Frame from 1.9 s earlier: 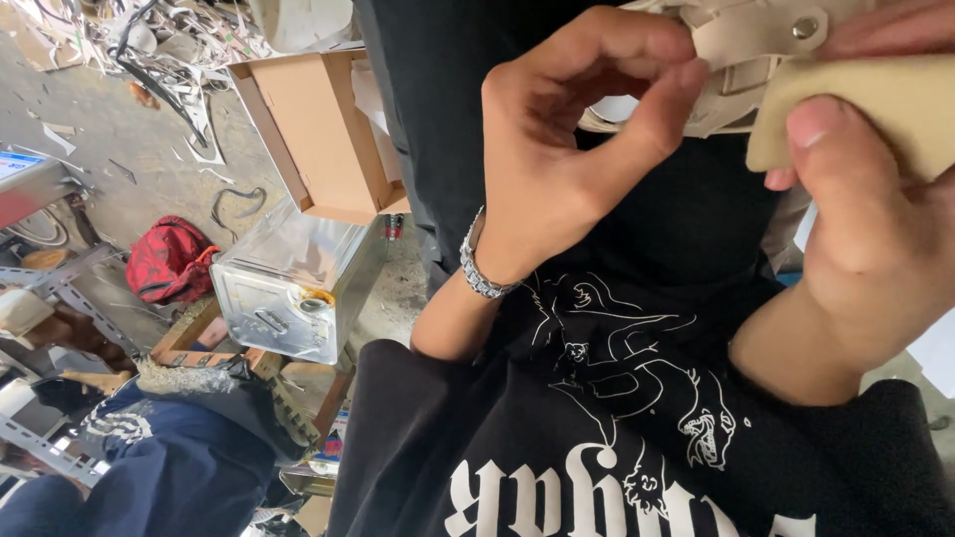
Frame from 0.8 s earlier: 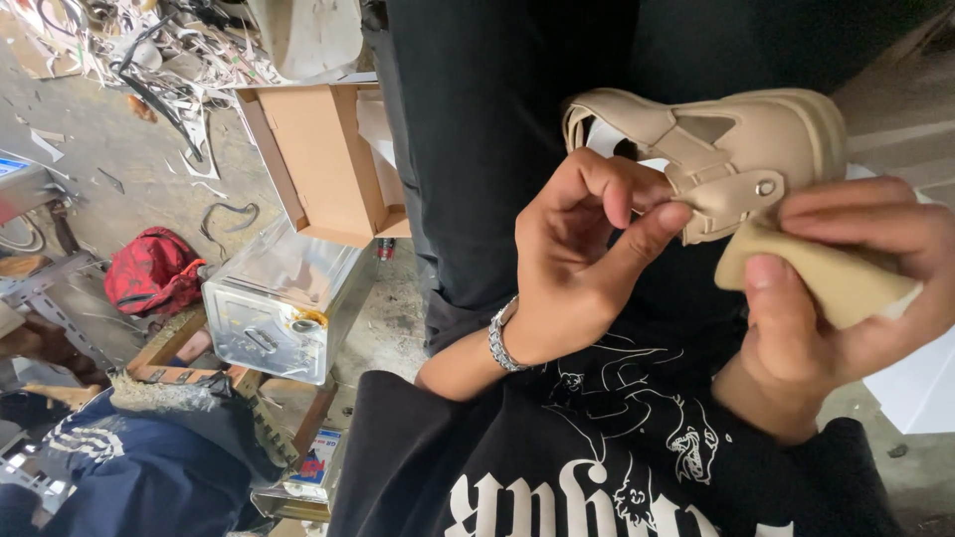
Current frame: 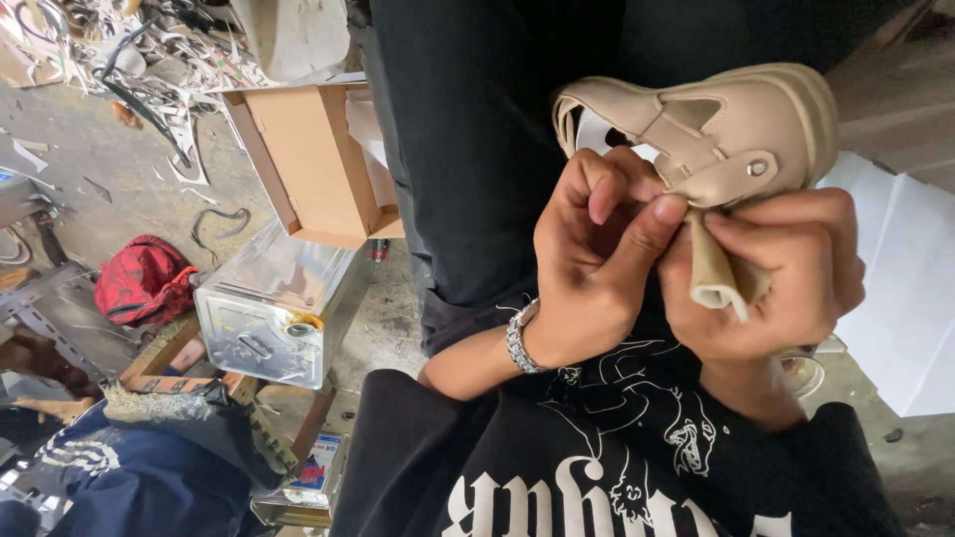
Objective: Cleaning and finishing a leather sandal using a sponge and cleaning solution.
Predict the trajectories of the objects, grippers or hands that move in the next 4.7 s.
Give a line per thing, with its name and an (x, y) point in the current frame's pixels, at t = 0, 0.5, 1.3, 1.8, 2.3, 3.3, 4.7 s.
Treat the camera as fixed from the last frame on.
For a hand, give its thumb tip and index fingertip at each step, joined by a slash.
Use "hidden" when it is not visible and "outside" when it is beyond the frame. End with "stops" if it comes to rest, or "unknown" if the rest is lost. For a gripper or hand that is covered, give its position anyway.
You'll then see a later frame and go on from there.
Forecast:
beige leather sandal: (701, 131) (697, 131) (684, 125) (687, 129) (682, 123) (680, 134) (599, 216)
folded tan sponge pad: (716, 265) (802, 283) (725, 260) (721, 263) (729, 247) (712, 267) (735, 279)
left hand: (669, 204)/(608, 222) (666, 207)/(599, 222) (651, 203)/(584, 221) (653, 208)/(587, 229) (654, 206)/(585, 220) (647, 214)/(580, 231) (572, 294)/(531, 296)
right hand: (698, 201)/(723, 220) (756, 249)/(803, 233) (684, 214)/(715, 216) (679, 218)/(712, 222) (691, 206)/(722, 207) (677, 210)/(706, 218) (691, 273)/(702, 245)

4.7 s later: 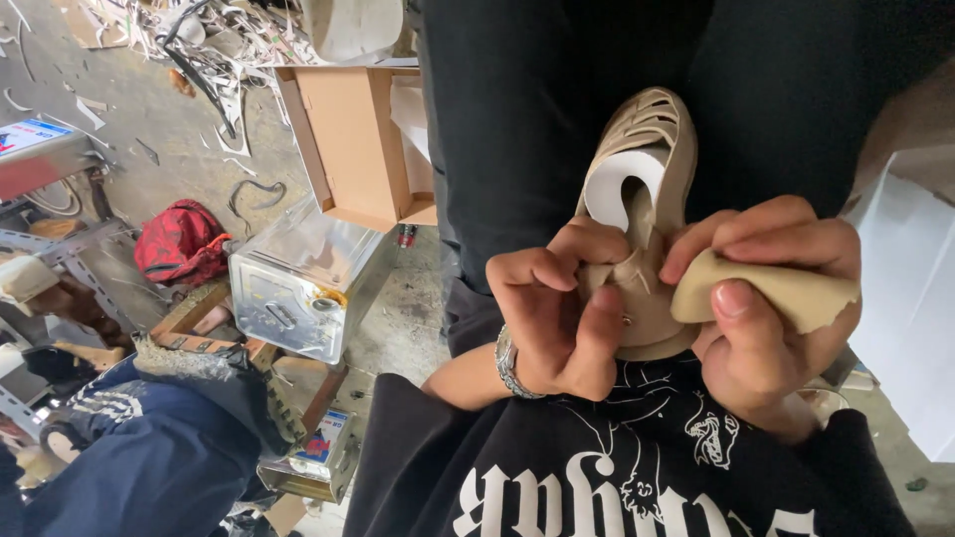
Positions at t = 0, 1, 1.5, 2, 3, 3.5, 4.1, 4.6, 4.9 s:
beige leather sandal: (639, 216) (676, 200) (665, 192) (668, 188) (652, 182) stops
folded tan sponge pad: (768, 292) (773, 348) (758, 332) (803, 309) (799, 297) (836, 294) (822, 294) (841, 293) (822, 299)
left hand: (603, 290)/(562, 287) (683, 309)/(651, 294) (673, 293)/(627, 300) (676, 295)/(621, 313) (656, 286)/(596, 294) (660, 284)/(597, 285) (667, 289)/(598, 285) (657, 278)/(590, 264) (655, 278)/(591, 271)
right hand: (725, 282)/(738, 256) (716, 299)/(753, 295) (708, 292)/(746, 294) (737, 282)/(765, 285) (744, 271)/(772, 265) (789, 281)/(804, 269) (771, 278)/(794, 257) (791, 276)/(802, 269) (764, 281)/(783, 264)

